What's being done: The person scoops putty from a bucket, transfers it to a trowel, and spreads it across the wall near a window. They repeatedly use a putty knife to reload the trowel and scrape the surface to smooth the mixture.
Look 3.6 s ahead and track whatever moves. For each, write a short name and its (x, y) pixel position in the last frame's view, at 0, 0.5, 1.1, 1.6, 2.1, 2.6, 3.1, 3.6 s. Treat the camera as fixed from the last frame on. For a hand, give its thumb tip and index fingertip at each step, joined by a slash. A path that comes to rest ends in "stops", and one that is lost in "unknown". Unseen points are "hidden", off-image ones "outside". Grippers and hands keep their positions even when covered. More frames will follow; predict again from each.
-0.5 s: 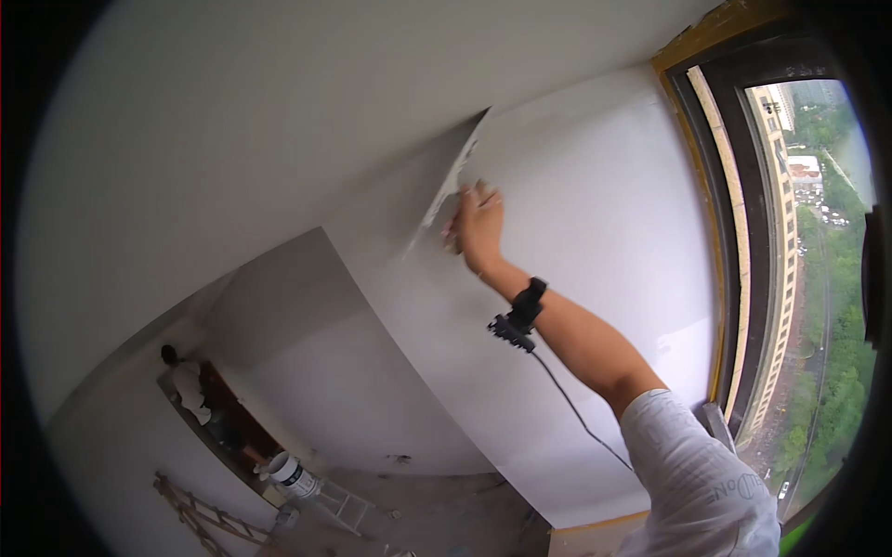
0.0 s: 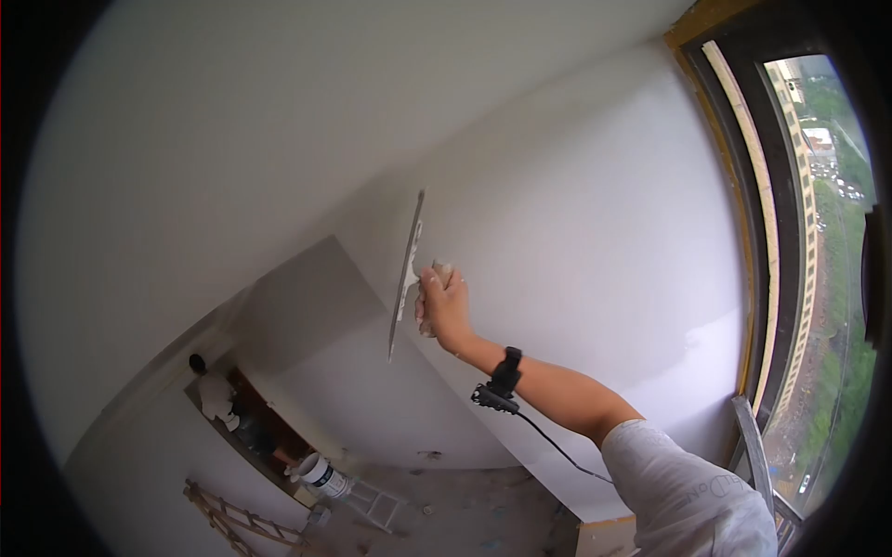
rectangular steel plastering trowel: hidden (650, 363) (711, 417) (724, 369) (696, 119) (694, 118) (698, 241) (596, 75)
wide putty knife with black handle: hidden (510, 489) (597, 409) (537, 432) (525, 445) (537, 444) (524, 445) (482, 484)

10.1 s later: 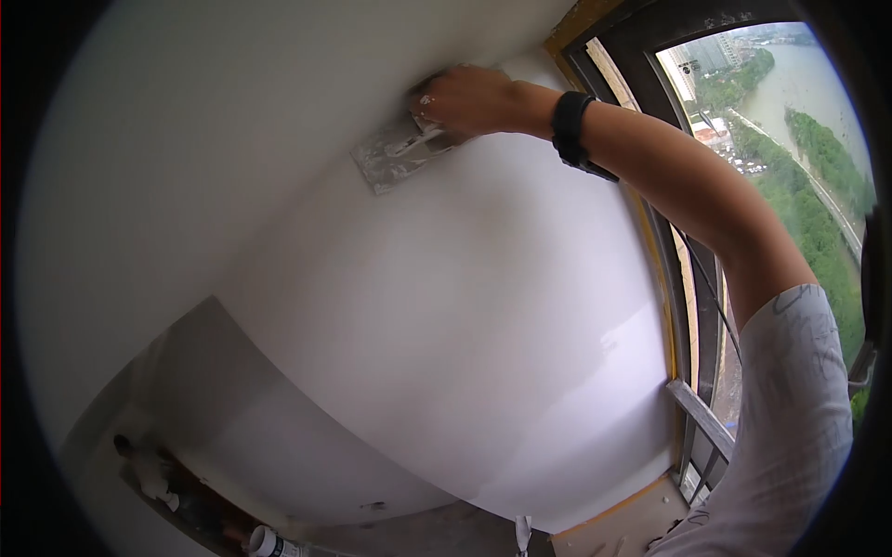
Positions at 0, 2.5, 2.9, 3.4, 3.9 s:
rectangular steel plastering trowel: (415, 143) (451, 98) (359, 183) (560, 488) (627, 403)
wide putty knife with black handle: (523, 535) outside outside outside (486, 531)
left hand: (529, 556)/(520, 551) outside outside outside outside/(525, 550)
right hand: (442, 135)/(434, 114) (475, 55)/(451, 68) (359, 147)/(347, 161) (520, 439)/(544, 467) (618, 395)/(632, 379)

